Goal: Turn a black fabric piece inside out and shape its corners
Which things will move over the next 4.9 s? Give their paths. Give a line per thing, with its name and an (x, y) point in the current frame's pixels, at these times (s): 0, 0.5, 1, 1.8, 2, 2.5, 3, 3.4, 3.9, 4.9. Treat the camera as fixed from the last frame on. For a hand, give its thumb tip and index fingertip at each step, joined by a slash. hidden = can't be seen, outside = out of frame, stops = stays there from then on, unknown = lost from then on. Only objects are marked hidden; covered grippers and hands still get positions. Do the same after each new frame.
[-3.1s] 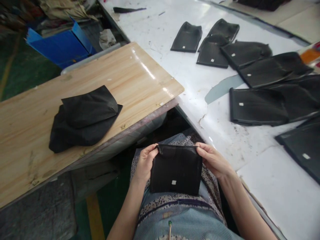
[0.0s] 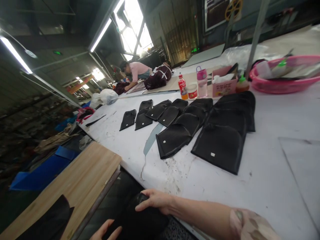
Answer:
black fabric piece: (138, 219) (139, 214) (126, 212) (120, 236) outside outside outside outside (111, 239) outside
right hand: (137, 212)/(137, 203) (141, 192)/(139, 187) (141, 184)/(141, 181) (121, 210)/(125, 205) unknown

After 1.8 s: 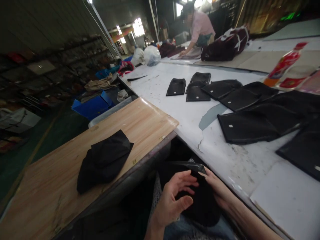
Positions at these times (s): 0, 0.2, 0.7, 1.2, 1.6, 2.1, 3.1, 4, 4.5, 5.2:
black fabric piece: (196, 193) (188, 196) (179, 190) (178, 190) (180, 191) (181, 190) (185, 194) (194, 206) (194, 207) (194, 203)
left hand: (194, 202)/(192, 174) (158, 177)/(157, 172) (158, 177)/(160, 174) (158, 176)/(161, 174) (157, 175)/(161, 178) (157, 175)/(160, 177) (156, 174)/(158, 174) (189, 183)/(188, 192) (195, 187)/(191, 193) (193, 186)/(192, 191)

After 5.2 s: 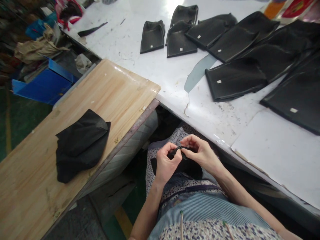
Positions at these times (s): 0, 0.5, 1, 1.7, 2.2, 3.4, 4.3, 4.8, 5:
black fabric piece: (181, 164) (180, 165) (179, 164) (180, 163) (179, 165) (172, 158) (169, 157) stops
left hand: (179, 150)/(179, 154) (180, 149)/(178, 154) (177, 149)/(176, 154) (180, 149)/(179, 153) (180, 149)/(177, 155) (163, 148)/(159, 153) (154, 144)/(155, 147) (155, 145)/(155, 148) (155, 145)/(154, 150)
right hand: (181, 150)/(182, 144) (182, 150)/(181, 143) (184, 153)/(180, 143) (183, 148)/(186, 150) (180, 150)/(184, 153) (187, 146)/(192, 152) (185, 148)/(191, 150) (185, 145)/(192, 148) (185, 145)/(191, 148)

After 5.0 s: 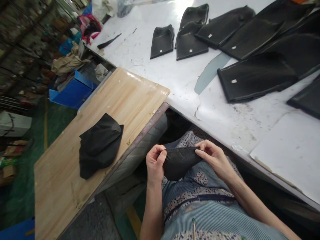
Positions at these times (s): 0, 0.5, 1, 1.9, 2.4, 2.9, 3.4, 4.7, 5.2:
black fabric piece: (179, 162) (179, 164) (177, 163) (178, 161) (177, 160) (181, 158) (185, 158) (188, 159) (188, 161)
left hand: (166, 149)/(164, 154) (168, 152)/(167, 153) (167, 153)/(165, 153) (163, 154)/(161, 155) (161, 153)/(160, 153) (174, 152)/(174, 146) (188, 151)/(182, 155) (188, 151)/(187, 156) (187, 152)/(185, 157)
right hand: (196, 150)/(203, 154) (195, 150)/(202, 154) (193, 154)/(199, 153) (195, 150)/(202, 154) (193, 150)/(200, 154) (189, 153)/(197, 157) (187, 158)/(192, 156) (193, 151)/(194, 148) (193, 152)/(192, 153)

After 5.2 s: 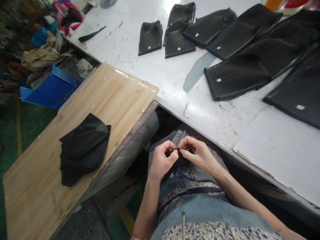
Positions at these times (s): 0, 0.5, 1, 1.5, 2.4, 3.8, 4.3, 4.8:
black fabric piece: (177, 158) (177, 159) (178, 159) (177, 160) (168, 157) (169, 157) (166, 155) (170, 159)
left hand: (176, 150)/(174, 154) (176, 148)/(174, 153) (179, 152)/(175, 155) (179, 151)/(174, 154) (147, 147)/(145, 155) (156, 148)/(154, 157) (159, 149)/(156, 156) (147, 150)/(145, 157)
right hand: (181, 150)/(181, 150) (180, 152)/(183, 152) (181, 151)/(186, 152) (180, 149)/(188, 152) (186, 147)/(189, 152) (173, 150)/(181, 153) (172, 149)/(180, 151) (184, 145)/(191, 153)

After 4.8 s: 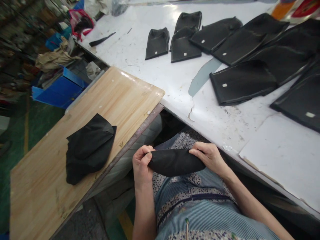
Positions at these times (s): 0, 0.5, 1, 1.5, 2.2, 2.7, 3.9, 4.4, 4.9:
black fabric piece: (175, 162) (180, 163) (178, 169) (177, 170) (180, 167) (178, 167) (166, 153) (107, 130) (95, 117)
left hand: (152, 152)/(150, 159) (152, 155)/(152, 161) (152, 154)/(152, 161) (151, 156)/(150, 163) (151, 156)/(151, 162) (149, 163)/(150, 169) (139, 144)/(145, 149) (64, 137)/(78, 146) unknown
right hand: (189, 149)/(196, 157) (194, 147)/(200, 155) (178, 158)/(179, 152) (175, 148)/(188, 154) (189, 140)/(200, 148) (197, 143)/(199, 150) (184, 151)/(186, 157) (197, 150)/(200, 157) (205, 145)/(209, 153)

